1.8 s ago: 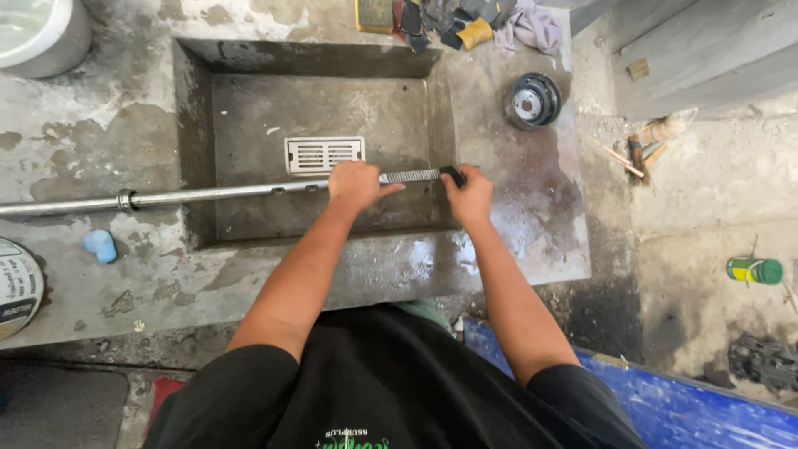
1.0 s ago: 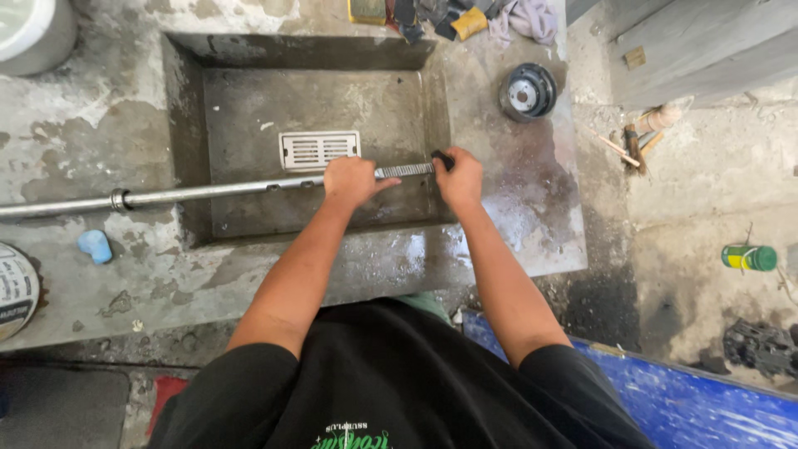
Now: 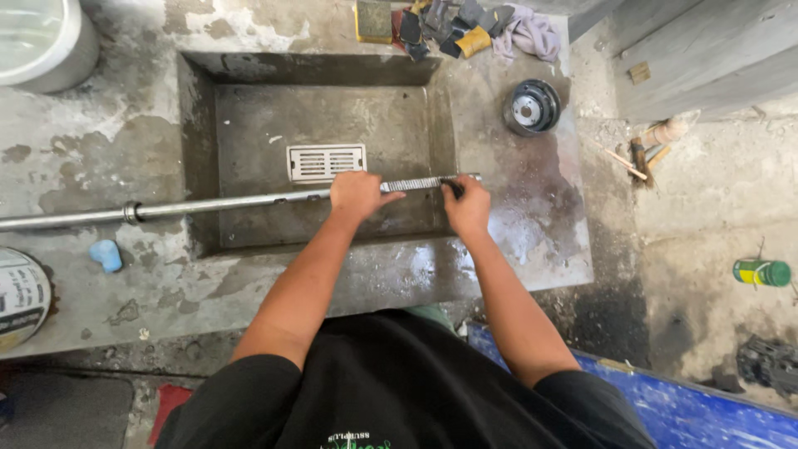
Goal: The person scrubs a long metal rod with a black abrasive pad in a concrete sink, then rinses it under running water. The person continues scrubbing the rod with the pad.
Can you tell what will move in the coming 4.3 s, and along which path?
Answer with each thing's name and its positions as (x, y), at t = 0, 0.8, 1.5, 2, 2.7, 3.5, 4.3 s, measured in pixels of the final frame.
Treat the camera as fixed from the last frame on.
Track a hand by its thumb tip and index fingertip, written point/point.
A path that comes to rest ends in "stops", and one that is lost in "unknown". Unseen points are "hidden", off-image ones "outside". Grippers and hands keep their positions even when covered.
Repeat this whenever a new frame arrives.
black abrasive pad: (454, 187) (446, 171) (451, 184) (449, 171) (454, 181) (451, 178) (450, 172)

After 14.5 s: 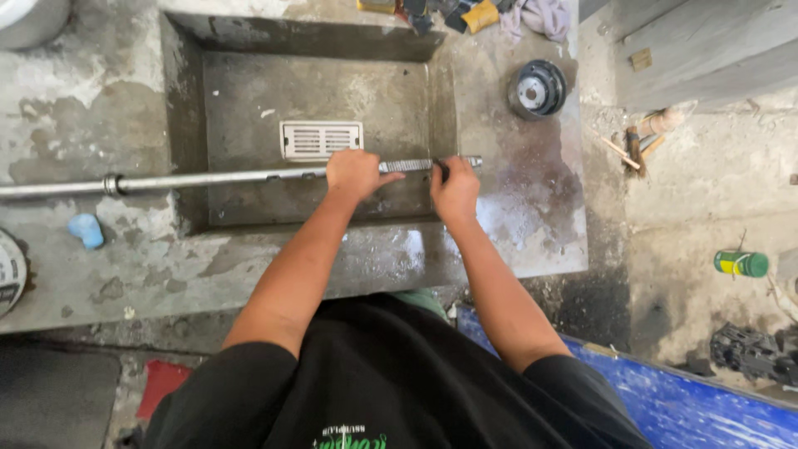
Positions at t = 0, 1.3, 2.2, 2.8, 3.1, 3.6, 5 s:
black abrasive pad: (441, 168) (431, 159) (432, 160) (442, 170) (435, 174) (436, 171) (460, 176)
left hand: (404, 181)/(367, 175) (406, 181)/(370, 178) (405, 181)/(368, 175) (403, 181)/(365, 176) (403, 180)/(366, 176) (403, 181)/(368, 175) (448, 183)/(436, 184)
right hand: (436, 165)/(441, 163) (429, 159)/(435, 161) (429, 161)/(437, 163) (437, 168)/(445, 170) (427, 168)/(432, 166) (428, 165)/(435, 166) (454, 181)/(454, 174)

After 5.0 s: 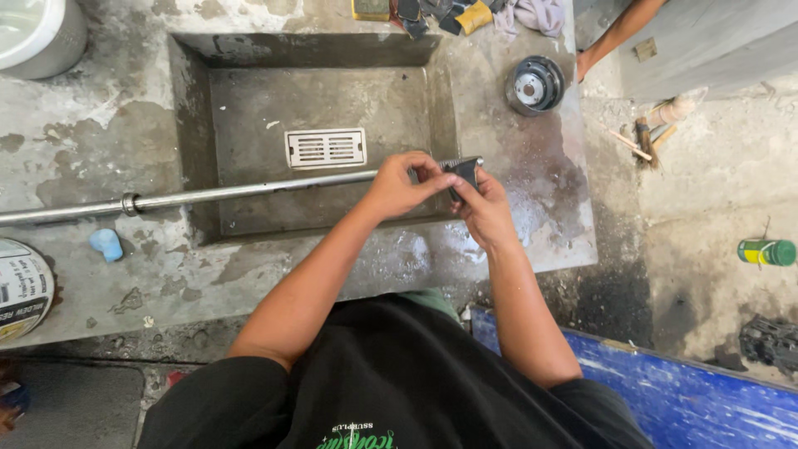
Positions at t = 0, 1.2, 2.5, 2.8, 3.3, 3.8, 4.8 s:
black abrasive pad: (463, 175) (467, 140) (438, 162) (432, 158) (431, 156) (436, 168) (436, 158)
left hand: (451, 182)/(439, 184) (453, 144)/(440, 151) (402, 184)/(367, 181) stops
right hand: (457, 180)/(456, 173) (459, 159)/(458, 153) (433, 170)/(439, 167) (430, 166)/(440, 160) (430, 165)/(438, 164) (431, 170)/(440, 168) (433, 167)/(444, 168)

